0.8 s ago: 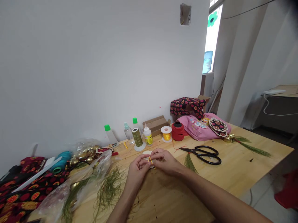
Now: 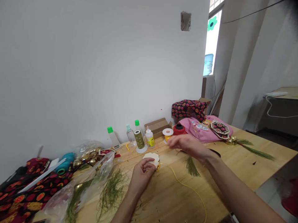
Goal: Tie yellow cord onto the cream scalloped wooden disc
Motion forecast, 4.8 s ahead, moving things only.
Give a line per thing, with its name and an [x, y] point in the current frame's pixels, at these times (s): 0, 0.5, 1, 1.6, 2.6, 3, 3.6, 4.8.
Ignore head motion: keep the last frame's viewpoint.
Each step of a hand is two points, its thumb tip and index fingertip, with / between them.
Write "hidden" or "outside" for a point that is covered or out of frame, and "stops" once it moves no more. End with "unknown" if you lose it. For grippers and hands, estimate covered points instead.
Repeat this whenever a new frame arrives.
left hand: [157, 166]/[155, 160] [158, 166]/[160, 168] [158, 166]/[159, 164] [159, 165]/[160, 166] [157, 161]/[159, 163] [159, 163]/[157, 168] [156, 163]/[156, 166] [159, 166]/[161, 164]
right hand: [179, 142]/[172, 149] [166, 159]/[167, 165] [173, 159]/[171, 162] [163, 164]/[159, 160] [162, 161]/[161, 164] [164, 159]/[163, 163] [164, 161]/[162, 164] [162, 161]/[159, 163]

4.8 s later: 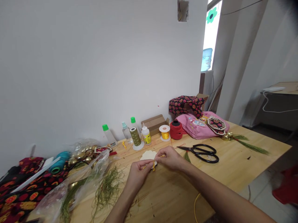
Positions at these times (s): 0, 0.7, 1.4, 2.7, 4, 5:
yellow cord: [154, 166] [153, 165] [154, 167] [151, 163] [148, 169] [151, 170]
left hand: [154, 163]/[156, 161] [156, 165]/[155, 164] [155, 165]/[156, 165] [148, 160]/[149, 169] [147, 164]/[146, 163] [148, 163]/[146, 163]
right hand: [157, 158]/[155, 160] [158, 157]/[155, 159] [155, 158]/[152, 161] [148, 168]/[142, 158] [151, 167]/[149, 168] [150, 163]/[150, 163]

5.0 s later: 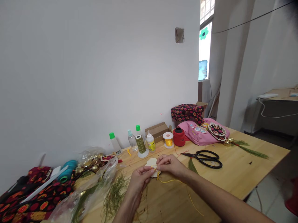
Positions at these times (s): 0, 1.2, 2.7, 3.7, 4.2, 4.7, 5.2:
yellow cord: [158, 176] [159, 174] [158, 174] [158, 170] [160, 171] stops
left hand: [155, 168]/[153, 169] [158, 171]/[159, 172] [158, 169]/[160, 169] [160, 171]/[161, 171] [161, 171]/[161, 172] [163, 173]/[164, 172] [162, 169]/[164, 167]
right hand: [157, 168]/[157, 169] [161, 172]/[159, 173] [160, 166]/[159, 169] [161, 164]/[162, 165] [162, 166]/[162, 167] [161, 164]/[162, 167] [161, 163]/[161, 165]

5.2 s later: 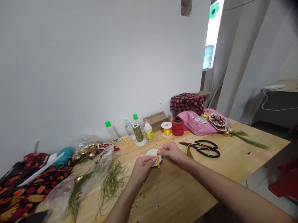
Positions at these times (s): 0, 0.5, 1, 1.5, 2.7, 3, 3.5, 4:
yellow cord: [158, 160] [156, 159] [155, 161] [154, 160] [153, 156] stops
left hand: [158, 158]/[161, 156] [156, 157]/[159, 156] [155, 157]/[158, 158] [155, 155]/[156, 157] [155, 156]/[159, 160] [155, 155]/[156, 157] [152, 155]/[152, 155] [154, 158]/[151, 152]
right hand: [158, 152]/[157, 154] [158, 153]/[158, 155] [160, 154]/[161, 155] [163, 153]/[161, 155] [154, 161]/[148, 154] [156, 156]/[153, 156] [156, 157]/[153, 157] [153, 158]/[152, 158]

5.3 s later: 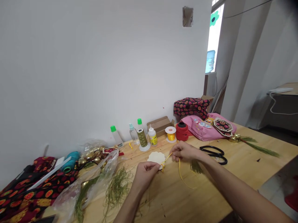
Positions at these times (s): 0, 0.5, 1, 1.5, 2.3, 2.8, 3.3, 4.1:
yellow cord: [165, 162] [164, 160] [166, 158] [168, 155] [171, 159] [168, 153] [158, 167] [161, 164]
left hand: [161, 165]/[162, 167] [161, 164]/[162, 164] [163, 163]/[162, 163] [160, 161]/[160, 161] [161, 165]/[161, 168] [162, 164]/[162, 165] [159, 163]/[159, 164] [161, 164]/[163, 166]
right hand: [171, 155]/[171, 157] [169, 150]/[165, 151] [168, 149]/[165, 149] [170, 144]/[168, 142] [168, 150]/[165, 146] [172, 144]/[169, 142] [162, 165]/[156, 160] [163, 160]/[163, 163]

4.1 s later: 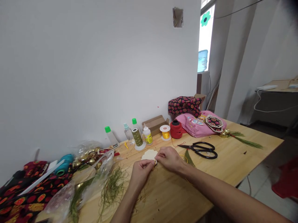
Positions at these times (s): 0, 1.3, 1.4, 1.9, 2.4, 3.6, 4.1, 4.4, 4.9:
yellow cord: [156, 161] [154, 163] [153, 164] [154, 163] [153, 165] [158, 167] [158, 164] [157, 161] [158, 160]
left hand: [155, 162]/[158, 163] [153, 160]/[155, 161] [153, 160]/[154, 161] [152, 161]/[152, 162] [152, 161]/[150, 157] [156, 164]/[154, 159] [157, 163]/[158, 163] [156, 162]/[157, 162] [155, 159]/[155, 159]
right hand: [157, 157]/[157, 160] [156, 160]/[155, 162] [155, 161]/[154, 162] [155, 161]/[155, 162] [153, 161]/[151, 164] [162, 157]/[166, 160] [163, 161]/[162, 157] [158, 160]/[159, 163] [161, 150]/[160, 153]

